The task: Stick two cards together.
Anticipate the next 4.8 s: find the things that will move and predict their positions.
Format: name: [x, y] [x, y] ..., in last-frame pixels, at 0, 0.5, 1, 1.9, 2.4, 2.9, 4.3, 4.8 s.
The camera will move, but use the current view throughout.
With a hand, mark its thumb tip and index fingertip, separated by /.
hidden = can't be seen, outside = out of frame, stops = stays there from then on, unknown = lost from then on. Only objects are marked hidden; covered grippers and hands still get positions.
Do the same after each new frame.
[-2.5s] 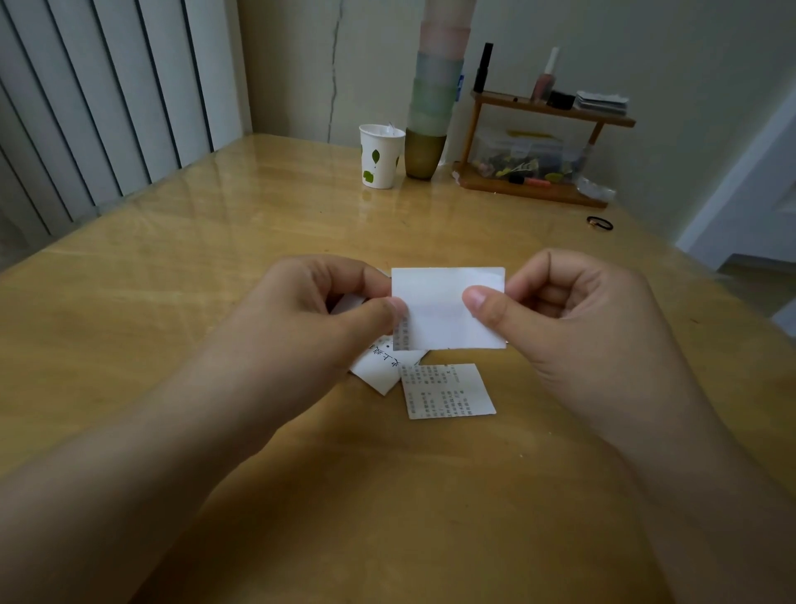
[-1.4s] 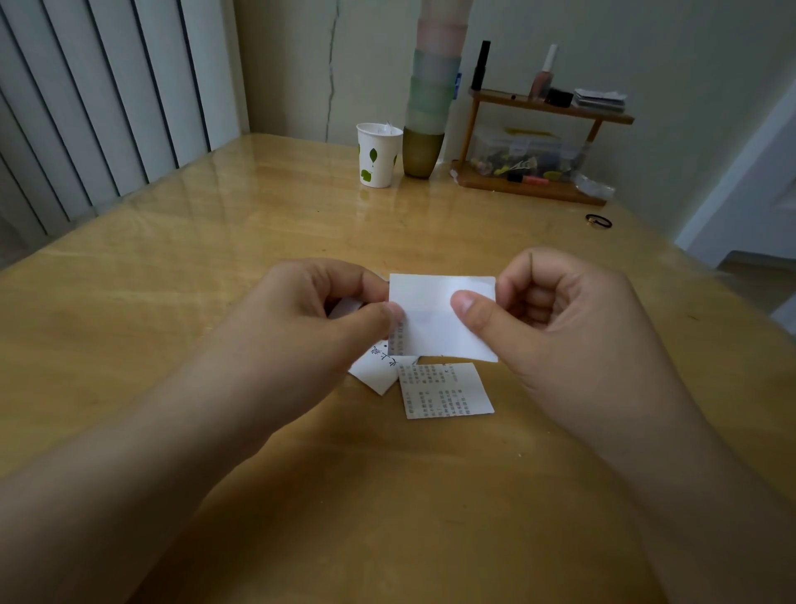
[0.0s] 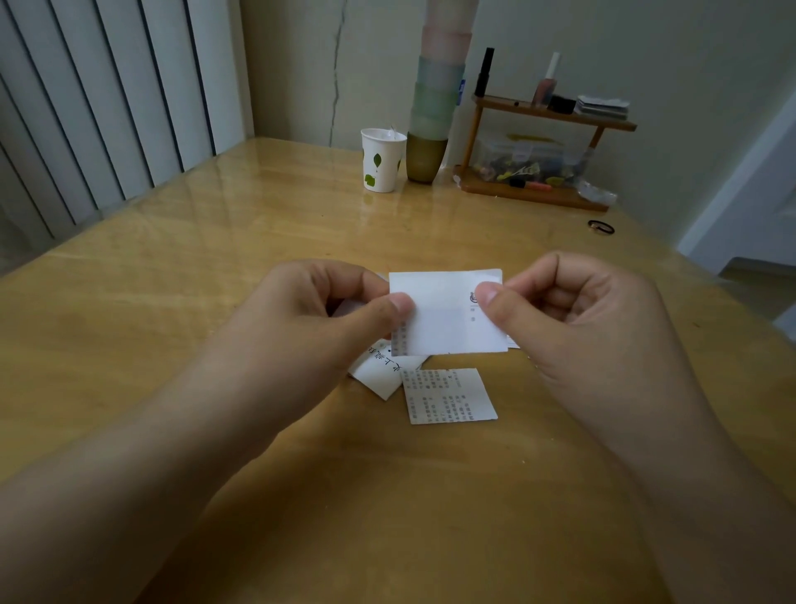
white card with text and a mostly blank back: [448, 311] [446, 312] [445, 309] [449, 278] [449, 294] [448, 298] hidden hidden
thin white tape roll: hidden hidden hidden [355, 271] [362, 277] [363, 282] [359, 319] [361, 322]
left hand: [414, 296]/[405, 335] [421, 294]/[389, 341] [418, 291]/[397, 338] [416, 278]/[408, 312] [432, 291]/[403, 324] [421, 289]/[405, 326] [434, 401]/[432, 368] [440, 401]/[434, 377]
right hand: [470, 285]/[490, 305] [468, 287]/[502, 306] [468, 280]/[499, 299] [472, 289]/[471, 300] [473, 291]/[456, 305] [469, 299]/[449, 308] [450, 387]/[466, 396] [435, 384]/[451, 397]

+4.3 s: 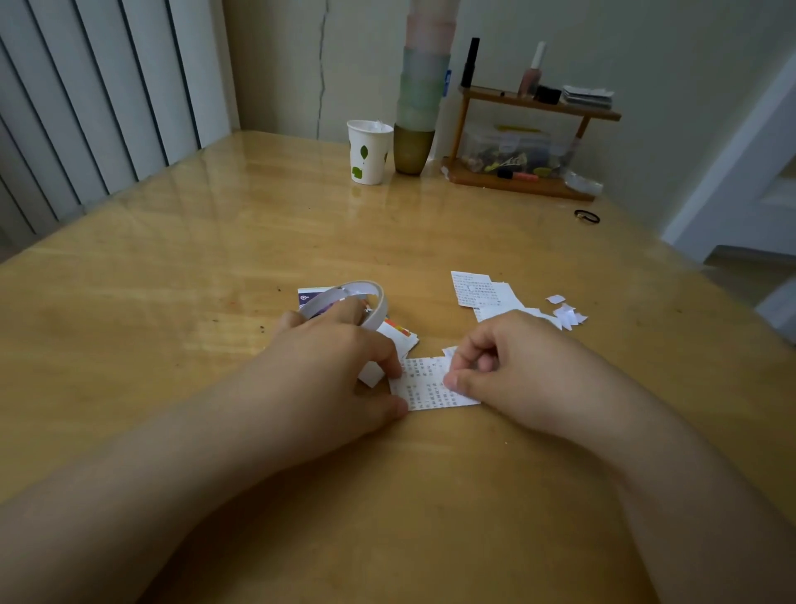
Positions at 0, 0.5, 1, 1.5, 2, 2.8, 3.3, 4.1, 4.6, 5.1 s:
white card covered in printed text: [433, 382] [433, 382] [427, 388] [419, 366] [394, 345] [383, 329] [393, 326] [393, 326] hidden hidden
white card with a dark picture and text: hidden [544, 333] [544, 333] [533, 329] [518, 326] [526, 316] [495, 285] [444, 307] [441, 309] [436, 312]
thin white tape roll: [345, 308] [346, 311] [346, 311] [338, 306] [311, 295] [328, 284] [350, 267] [367, 261] [378, 262] [386, 271]
white card with large black characters: [386, 346] [386, 346] [386, 346] [379, 337] [358, 319] [352, 343] [358, 324] [358, 324] hidden hidden
white card with faint lines of text: [498, 300] [498, 300] [498, 300] [498, 300] [488, 303] [480, 302] [480, 302] hidden hidden hidden
left hand: [419, 387]/[417, 355] [425, 386]/[419, 363] [424, 386]/[416, 359] [406, 368]/[394, 346] [367, 325]/[380, 310] [372, 324]/[378, 295] [404, 314]/[405, 309] [424, 304]/[388, 323] [418, 317]/[361, 334] [424, 325]/[381, 343]
right hand: [435, 373]/[451, 381] [421, 370]/[436, 382] [404, 366]/[416, 375] [511, 313]/[540, 302] [483, 321]/[503, 304] [499, 318]/[517, 292] [475, 276]/[491, 280] [416, 303]/[428, 314] [410, 307]/[426, 334] [405, 311]/[418, 344]

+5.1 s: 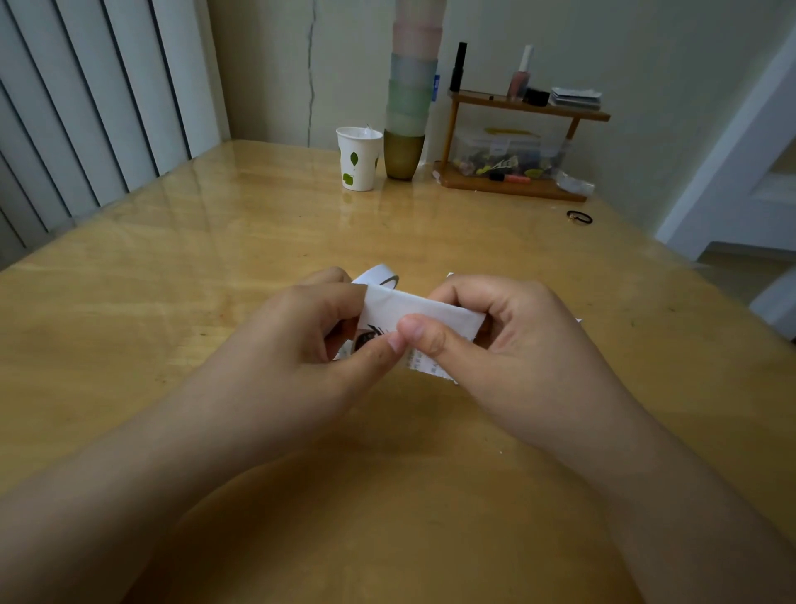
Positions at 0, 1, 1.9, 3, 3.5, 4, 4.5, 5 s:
white card with a dark picture and text: [418, 326] [417, 336] [413, 334] [413, 335] [411, 337] [409, 338] [404, 345] [406, 345]
thin white tape roll: [372, 281] [375, 292] [370, 293] [371, 295] [370, 297] [369, 297] [370, 305] [371, 306]
left hand: [412, 336]/[369, 355] [416, 344]/[375, 369] [419, 348]/[420, 362] [420, 348]/[413, 361] [414, 350]/[401, 355] [413, 349]/[401, 362] [404, 348]/[375, 378] [403, 353]/[387, 381]
right hand: [391, 322]/[405, 356] [385, 328]/[398, 359] [387, 330]/[396, 360] [384, 329]/[399, 368] [381, 334]/[415, 379] [382, 333]/[399, 371] [387, 338]/[398, 377] [383, 337]/[391, 372]

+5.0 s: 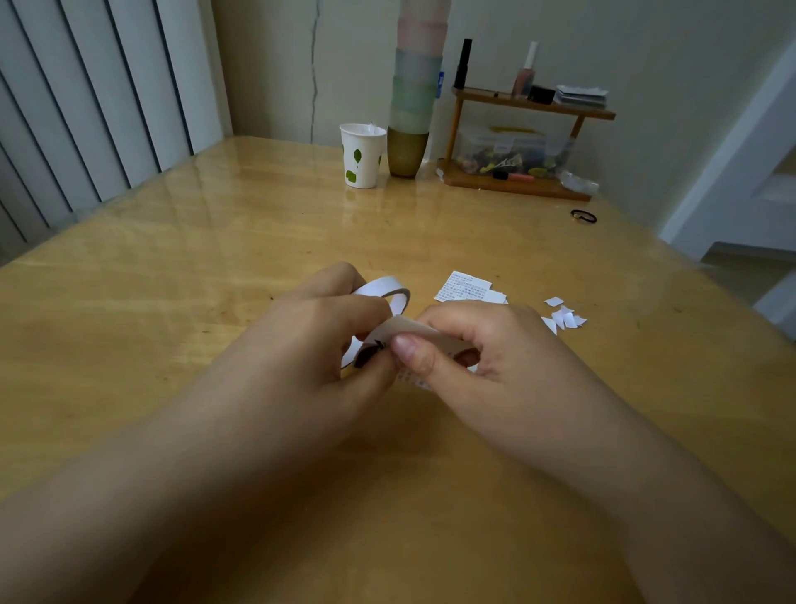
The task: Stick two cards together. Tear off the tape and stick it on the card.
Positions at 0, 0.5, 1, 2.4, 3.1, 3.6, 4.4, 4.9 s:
white card with a dark picture and text: [412, 344] [422, 319] [434, 304] [483, 280] [457, 353] stops
thin white tape roll: [377, 304] [362, 297] [352, 305] [341, 288] [368, 275] [393, 287] [374, 281] [394, 305]
left hand: [408, 352]/[393, 380] [420, 313]/[383, 357] [395, 302]/[389, 322] [318, 238]/[342, 203] [353, 282]/[378, 240] [391, 314]/[406, 270] [406, 340]/[417, 315] [408, 314]/[419, 327]
right hand: [388, 336]/[396, 371] [414, 305]/[429, 338] [435, 284]/[434, 318] [513, 253]/[498, 265] [455, 286]/[455, 248] [436, 279]/[423, 241] [401, 314]/[423, 276] [403, 311]/[410, 312]

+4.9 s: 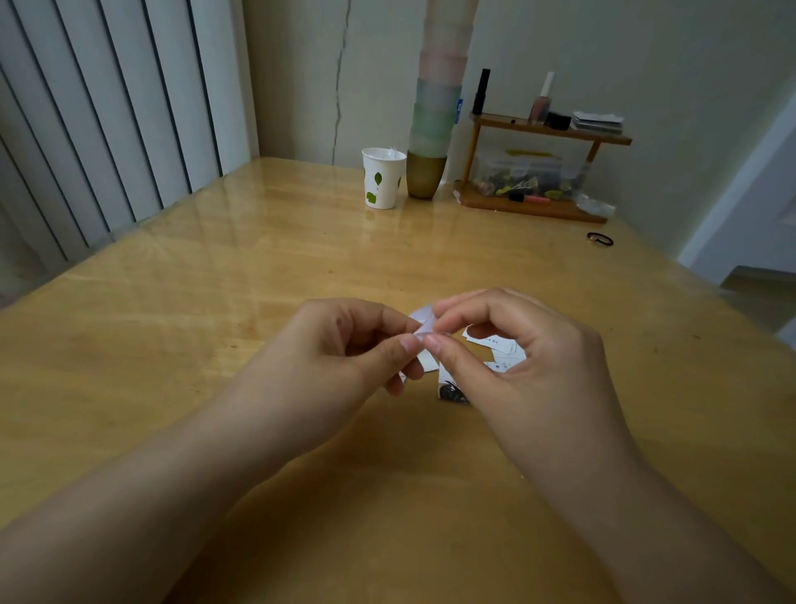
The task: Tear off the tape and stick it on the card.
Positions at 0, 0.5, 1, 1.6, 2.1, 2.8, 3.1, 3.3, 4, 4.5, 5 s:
thin white tape roll: [417, 329] [410, 317] [413, 327] [414, 370] [410, 360] [393, 346] [394, 347] [393, 351] [391, 350] [387, 328] [413, 309]
small piece of white tape: hidden hidden hidden hidden [419, 324] [426, 277] [426, 277] [425, 279] [408, 281] [432, 272] [462, 294]
left hand: [430, 338]/[440, 350] [416, 323]/[421, 348] [409, 339]/[412, 358] [416, 334]/[417, 363] [426, 329]/[418, 351] [400, 327]/[451, 306] [404, 322]/[464, 302] [403, 317]/[465, 293] [395, 344]/[444, 312] [394, 325]/[450, 292] [429, 358]/[490, 292]
right hand: [425, 335]/[432, 336] [420, 327]/[419, 266] [423, 334]/[423, 337] [431, 318]/[429, 325] [430, 321]/[426, 332] [478, 302]/[426, 277] [476, 310]/[424, 283] [471, 310]/[421, 270] [473, 325]/[415, 263] [484, 292]/[472, 285] [465, 304]/[460, 306]

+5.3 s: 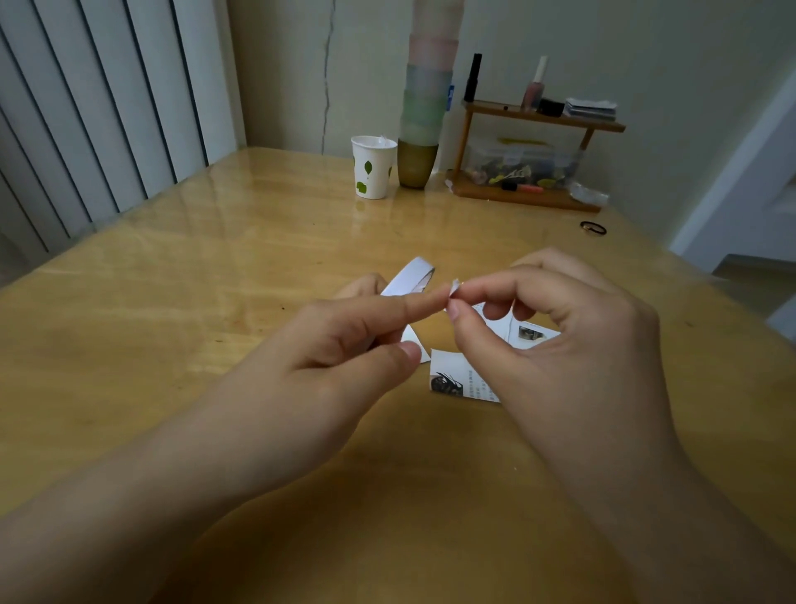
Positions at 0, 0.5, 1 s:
thin white tape roll: [400, 296] [397, 315] [401, 332]
left hand: [424, 356]/[486, 284] [417, 353]/[487, 297] [411, 357]/[474, 308]

